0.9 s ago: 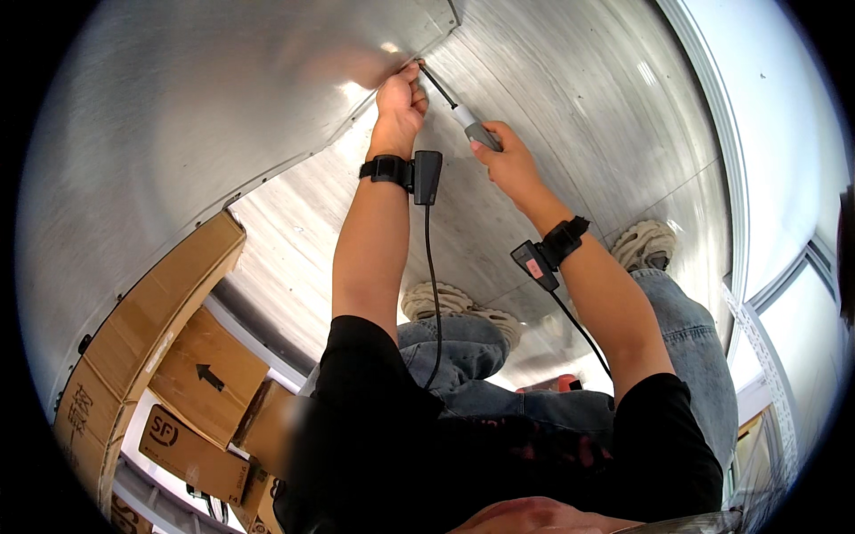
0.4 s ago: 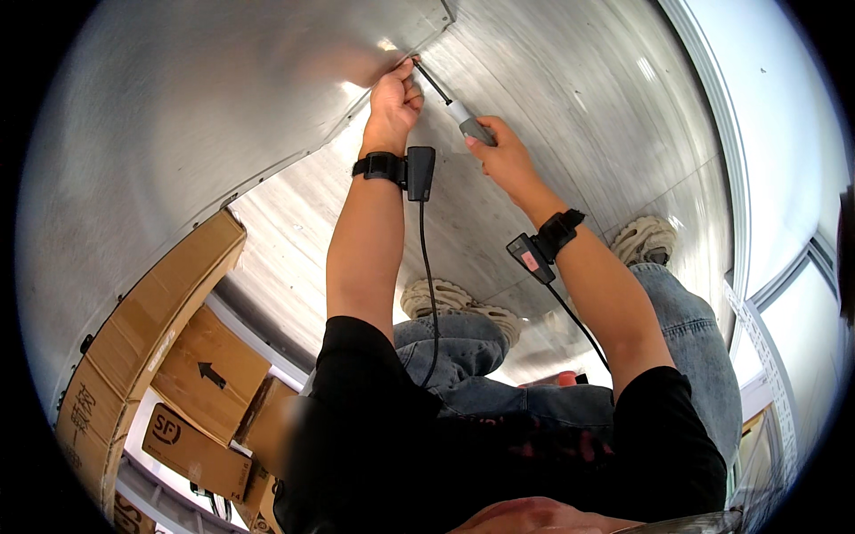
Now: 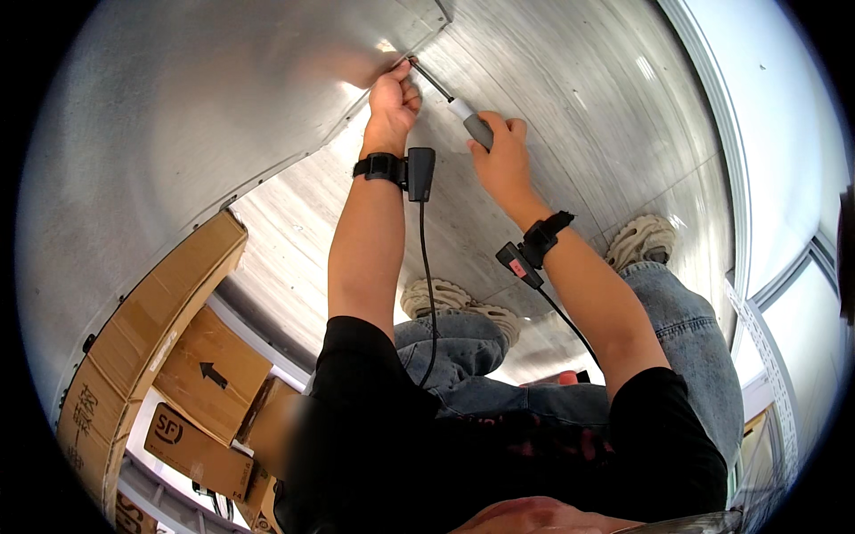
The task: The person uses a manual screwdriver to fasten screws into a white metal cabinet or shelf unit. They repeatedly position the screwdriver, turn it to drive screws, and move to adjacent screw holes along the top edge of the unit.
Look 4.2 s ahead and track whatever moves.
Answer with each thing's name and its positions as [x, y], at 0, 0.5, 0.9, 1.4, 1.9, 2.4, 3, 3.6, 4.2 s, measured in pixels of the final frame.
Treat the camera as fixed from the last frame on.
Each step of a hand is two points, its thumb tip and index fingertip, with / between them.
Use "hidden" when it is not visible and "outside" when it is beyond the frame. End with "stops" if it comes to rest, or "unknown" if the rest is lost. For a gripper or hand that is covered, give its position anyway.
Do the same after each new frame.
left hand: [405, 61]/[415, 60] [407, 61]/[415, 60] [408, 61]/[415, 61] [408, 62]/[414, 61] [409, 62]/[413, 62] [409, 62]/[409, 63] [409, 62]/[410, 63] [420, 67]/[436, 72] [428, 65]/[429, 79]
right hand: [474, 142]/[482, 118] [481, 135]/[492, 131] [488, 128]/[483, 138] [481, 133]/[476, 149] [486, 128]/[481, 145] [476, 133]/[480, 145] [485, 132]/[479, 152] [482, 128]/[469, 158] [470, 134]/[473, 149]

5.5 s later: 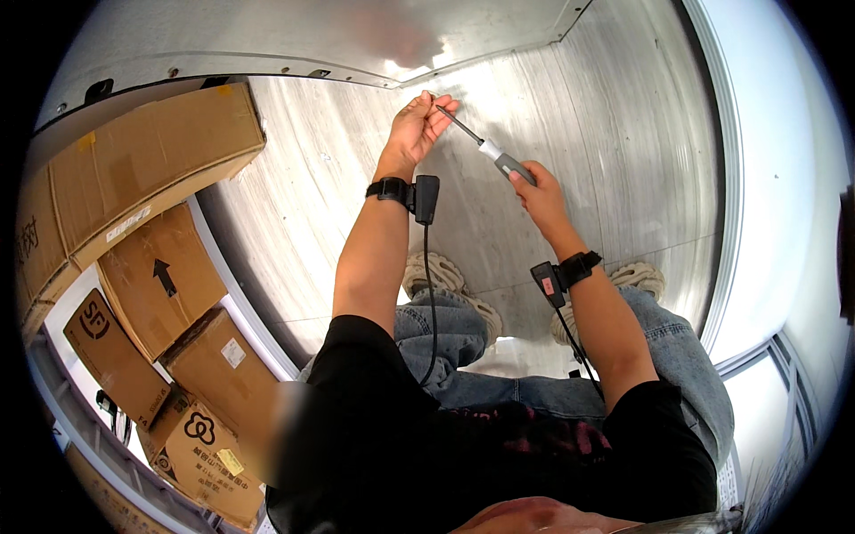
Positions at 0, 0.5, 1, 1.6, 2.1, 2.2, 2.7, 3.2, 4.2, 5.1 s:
gray and white screwdriver: [490, 151] [485, 150] [478, 147] [459, 136] stops
small metal screw: [434, 104] [431, 107] [438, 100] [438, 80] stops
left hand: [422, 91]/[437, 97] [424, 93]/[435, 99] [430, 88]/[441, 93] [432, 81]/[444, 79] [434, 75]/[443, 75] [435, 75]/[444, 75] [436, 75]/[444, 76] [439, 80]/[443, 75] [437, 81]/[443, 75] [430, 79]/[442, 76]
right hand: [512, 175]/[513, 176] [504, 173]/[511, 171] [490, 176]/[504, 170] [466, 161]/[469, 167] [463, 154]/[462, 166] [464, 153]/[462, 165] [465, 154]/[464, 164] [473, 152]/[471, 161] [476, 151]/[464, 167] [475, 148]/[460, 166]

